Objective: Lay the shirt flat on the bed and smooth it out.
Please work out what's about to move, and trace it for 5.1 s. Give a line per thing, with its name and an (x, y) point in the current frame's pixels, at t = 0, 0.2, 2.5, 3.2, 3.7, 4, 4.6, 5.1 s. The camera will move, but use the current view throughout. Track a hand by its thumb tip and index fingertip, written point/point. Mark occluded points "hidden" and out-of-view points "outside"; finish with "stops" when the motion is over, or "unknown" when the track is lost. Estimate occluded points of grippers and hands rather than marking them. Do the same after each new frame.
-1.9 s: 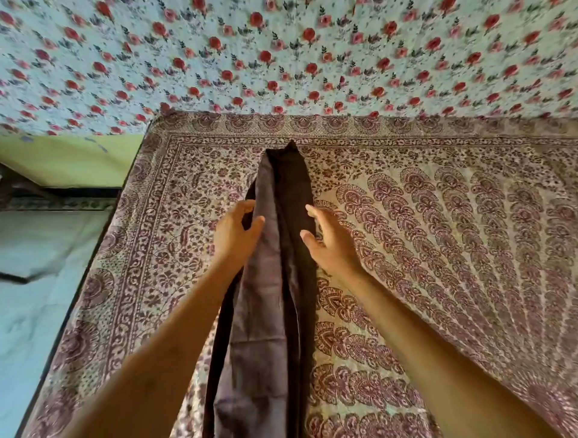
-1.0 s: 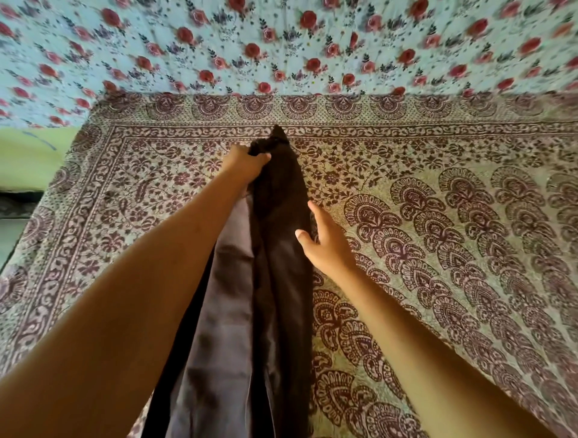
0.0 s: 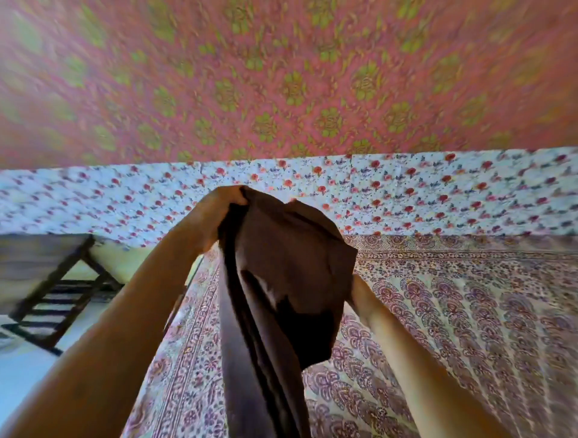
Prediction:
dark brown long-sleeved shirt: (275, 348) (303, 361) outside outside outside outside (399, 428) (400, 408)
left hand: (249, 200)/(257, 204) (213, 188)/(217, 176) (357, 289)/(363, 270) (340, 292)/(343, 286) (341, 279)/(335, 273) (359, 298)/(362, 295) (348, 390)/(341, 373) outside/(291, 437)
right hand: (335, 276)/(323, 279) (377, 253)/(383, 259) (487, 321)/(471, 300) (462, 316)/(460, 312) (452, 294)/(455, 293) (439, 312)/(442, 299) outside/(511, 432) outside

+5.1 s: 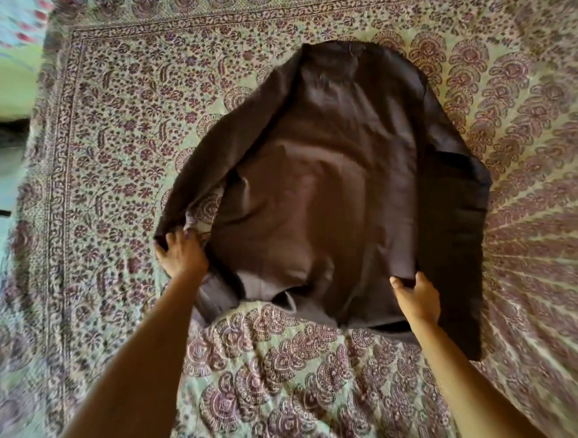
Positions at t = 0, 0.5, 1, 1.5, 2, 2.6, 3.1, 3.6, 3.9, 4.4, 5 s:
dark brown long-sleeved shirt: (330, 194) (327, 192) (329, 203) (322, 198) (321, 215) (323, 217) (324, 215) (324, 218) (321, 221) (317, 217) (315, 228)
left hand: (194, 247)/(188, 226) (220, 277)/(205, 266) (205, 280)/(199, 279) (222, 314)/(219, 296) (196, 316)/(198, 310) (184, 327)/(171, 320) (177, 334)/(187, 313) (195, 344)/(195, 338) (193, 346)/(194, 333) (260, 403)/(269, 370) (260, 309)/(262, 309)
right hand: (396, 277)/(412, 280) (390, 298)/(397, 298) (398, 323)/(413, 313) (387, 351)/(381, 324) (397, 351)/(402, 343) (436, 343)/(440, 352) (460, 351)/(459, 361) (395, 373)/(398, 371) (395, 372)/(405, 397) (332, 399)/(330, 377) (352, 319)/(343, 312)

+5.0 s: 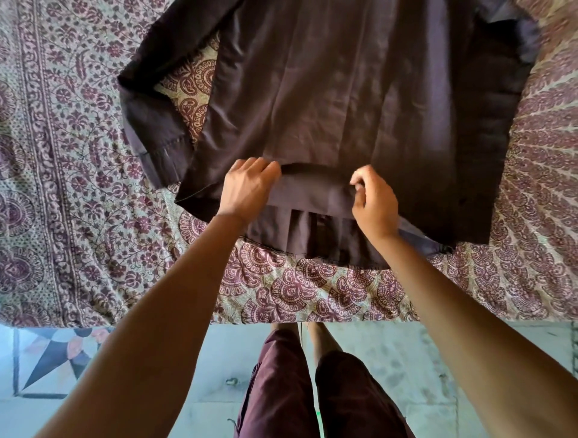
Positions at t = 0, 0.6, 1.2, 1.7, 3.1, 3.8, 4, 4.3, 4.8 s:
left hand: (268, 177)/(270, 178) (301, 254)/(312, 250) (311, 267)/(316, 266) (292, 276)/(308, 265) (188, 197)/(182, 196) (185, 205)/(179, 199) (185, 206)/(175, 199) (207, 159)/(207, 152) (212, 101)/(201, 113)
right hand: (364, 190)/(355, 184) (332, 271)/(332, 256) (346, 252)/(342, 249) (330, 275)/(323, 261) (428, 233)/(447, 221) (451, 229)/(453, 235) (452, 234)/(457, 239) (447, 188)/(463, 181) (459, 146)/(462, 158)

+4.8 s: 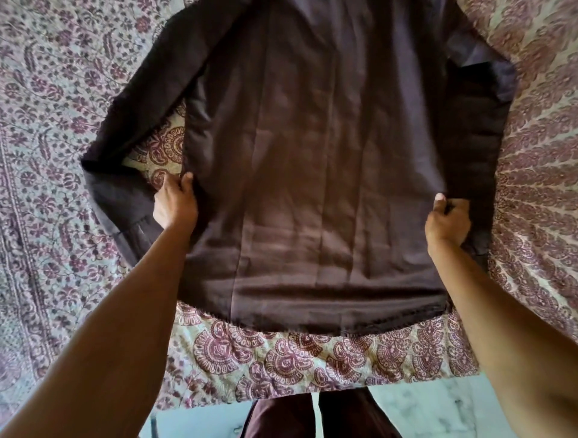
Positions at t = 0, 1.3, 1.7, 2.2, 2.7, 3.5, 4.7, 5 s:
dark brown long-sleeved shirt: (316, 135) (314, 143) (315, 131) (324, 120) (330, 111) (319, 131) (315, 121) (311, 111)
left hand: (183, 172)/(173, 183) (242, 175)/(231, 150) (279, 132)/(274, 110) (225, 85)/(212, 71) (226, 85)/(211, 64) (217, 27)/outside outside outside
right hand: (445, 194)/(449, 204) (370, 204)/(391, 184) (372, 134)/(387, 113) (450, 74)/(460, 75) (458, 72)/(476, 74) (388, 70)/(400, 54) (356, 37)/(366, 19) outside

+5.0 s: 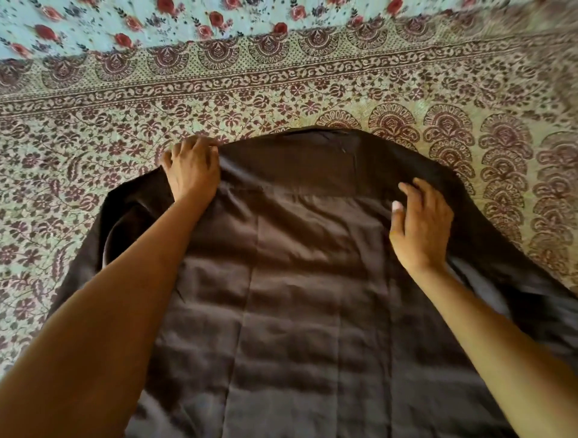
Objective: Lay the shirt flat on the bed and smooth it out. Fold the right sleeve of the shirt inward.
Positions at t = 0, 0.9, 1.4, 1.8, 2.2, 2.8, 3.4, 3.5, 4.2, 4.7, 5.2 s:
dark brown long-sleeved shirt: (312, 352) (322, 333) (313, 350) (315, 366) (326, 379) (326, 396) (314, 405) (314, 405) (343, 398) (349, 402) outside
left hand: (210, 146)/(208, 142) (244, 137)/(241, 126) (210, 159)/(200, 140) (248, 232)/(245, 204) (270, 286)/(267, 253) (240, 396)/(238, 350) (323, 398)/(322, 356) (382, 394)/(378, 349) (506, 307)/(494, 257) (502, 292)/(483, 280) (570, 242)/(573, 246)
right hand: (397, 202)/(405, 185) (389, 150)/(393, 131) (391, 183)/(415, 161) (373, 252)/(388, 223) (345, 310)/(356, 271) (374, 427)/(383, 375) (521, 420)/(543, 379) (562, 411)/outside outside outside outside

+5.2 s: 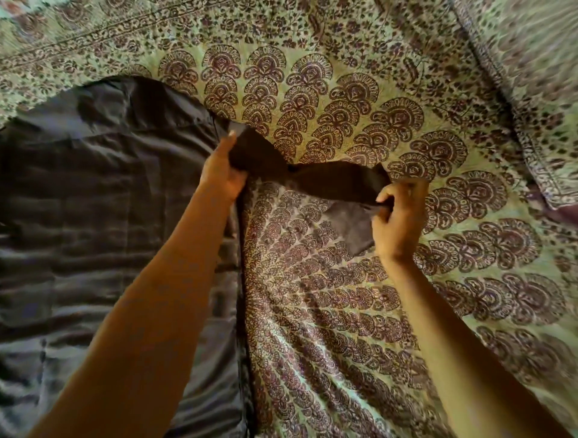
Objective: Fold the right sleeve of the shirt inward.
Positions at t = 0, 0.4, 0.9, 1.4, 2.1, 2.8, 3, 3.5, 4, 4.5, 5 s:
dark brown long-sleeved shirt: (117, 266) (119, 270) (153, 257) (179, 241) (147, 245) (121, 251) (124, 248) (130, 242) (137, 228) (164, 216) (189, 212)
left hand: (237, 137)/(245, 140) (270, 201)/(261, 179) (305, 191)/(292, 172) (330, 193)/(303, 168) (298, 157)/(289, 160) (219, 140)/(199, 122) (217, 139)/(199, 122) (213, 112)/(203, 95) (259, 120)/(247, 100) (294, 135)/(283, 116) (351, 145)/(341, 124)
right hand: (391, 210)/(381, 197) (397, 251)/(400, 223) (443, 200)/(456, 189) (462, 164)/(472, 167) (442, 148)/(436, 131) (268, 97)/(278, 105) (248, 98)/(250, 109) (255, 114)/(253, 98) (349, 133)/(368, 115) (414, 138)/(431, 124) (414, 158)/(426, 139)

